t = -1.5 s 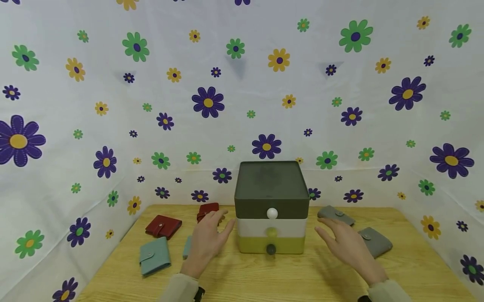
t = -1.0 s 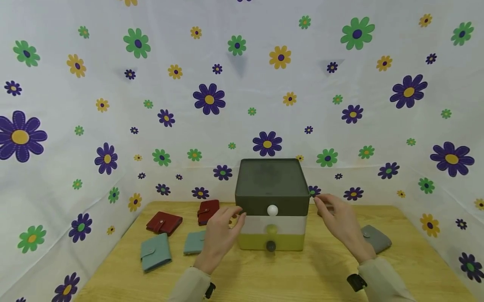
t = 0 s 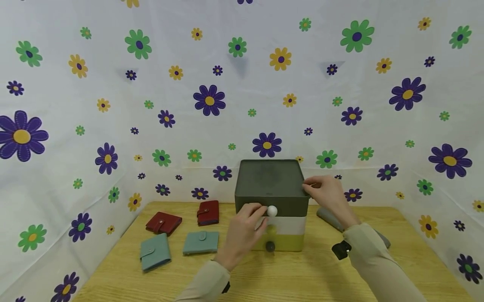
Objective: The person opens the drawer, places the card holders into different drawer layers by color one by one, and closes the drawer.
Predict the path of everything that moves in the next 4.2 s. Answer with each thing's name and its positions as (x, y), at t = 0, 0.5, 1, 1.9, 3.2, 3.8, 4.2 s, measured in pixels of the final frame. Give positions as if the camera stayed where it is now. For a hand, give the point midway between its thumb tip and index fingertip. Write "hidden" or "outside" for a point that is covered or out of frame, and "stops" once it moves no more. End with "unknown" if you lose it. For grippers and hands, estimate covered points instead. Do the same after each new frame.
dark green drawer with white knob: (272, 206) (272, 207) (273, 209) (273, 218) (274, 224) stops
left hand: (259, 210) (264, 209) (264, 210) (265, 225) (267, 239) stops

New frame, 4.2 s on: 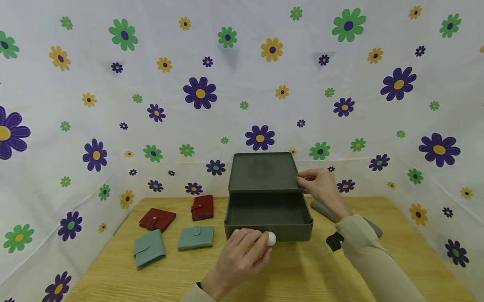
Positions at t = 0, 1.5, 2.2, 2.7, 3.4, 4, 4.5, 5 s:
light blue card holder: (196, 237) (196, 237) (197, 237) (199, 239) (199, 238) (201, 224) (203, 207) (202, 195)
left hand: (260, 236) (199, 219) (193, 234) (189, 239) (188, 240) (190, 228) (194, 212) (193, 200)

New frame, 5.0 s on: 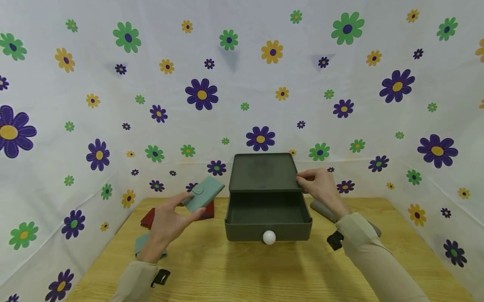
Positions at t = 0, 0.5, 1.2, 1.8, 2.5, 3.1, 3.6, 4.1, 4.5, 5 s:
light blue card holder: (203, 194) (214, 191) (241, 205) (246, 209) stops
left hand: (194, 199) (203, 197) (225, 205) (238, 208) (244, 202) (247, 200) (240, 191) (232, 196) (222, 195) (211, 202)

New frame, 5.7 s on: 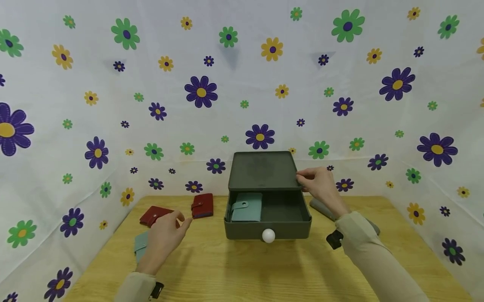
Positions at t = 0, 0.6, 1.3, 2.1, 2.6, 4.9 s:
light blue card holder: (142, 246) (150, 243) (156, 241) (158, 240) (160, 240) (184, 193)
left hand: (184, 217) (167, 228) (156, 235) (158, 238) (155, 239) (175, 196)

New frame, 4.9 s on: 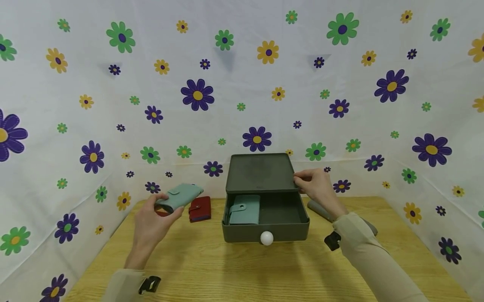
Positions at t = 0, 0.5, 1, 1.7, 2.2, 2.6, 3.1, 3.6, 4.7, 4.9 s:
light blue card holder: (181, 196) (193, 189) (216, 193) (251, 206) (260, 209) (270, 209) stops
left hand: (172, 199) (183, 195) (201, 198) (234, 204) (248, 204) (255, 202) (249, 199) (245, 206) (257, 231) (260, 233)

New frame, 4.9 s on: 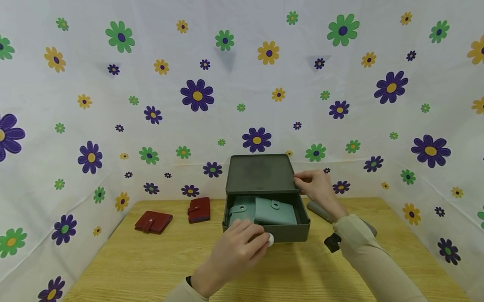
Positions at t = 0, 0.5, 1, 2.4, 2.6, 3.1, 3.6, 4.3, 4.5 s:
dark green drawer with white knob: (266, 220) (266, 220) (266, 220) (263, 210) (264, 208) (263, 204) stops
left hand: (261, 234) (263, 241) (264, 239) (260, 219) (260, 215) (259, 211) (259, 207) (258, 207) (255, 209)

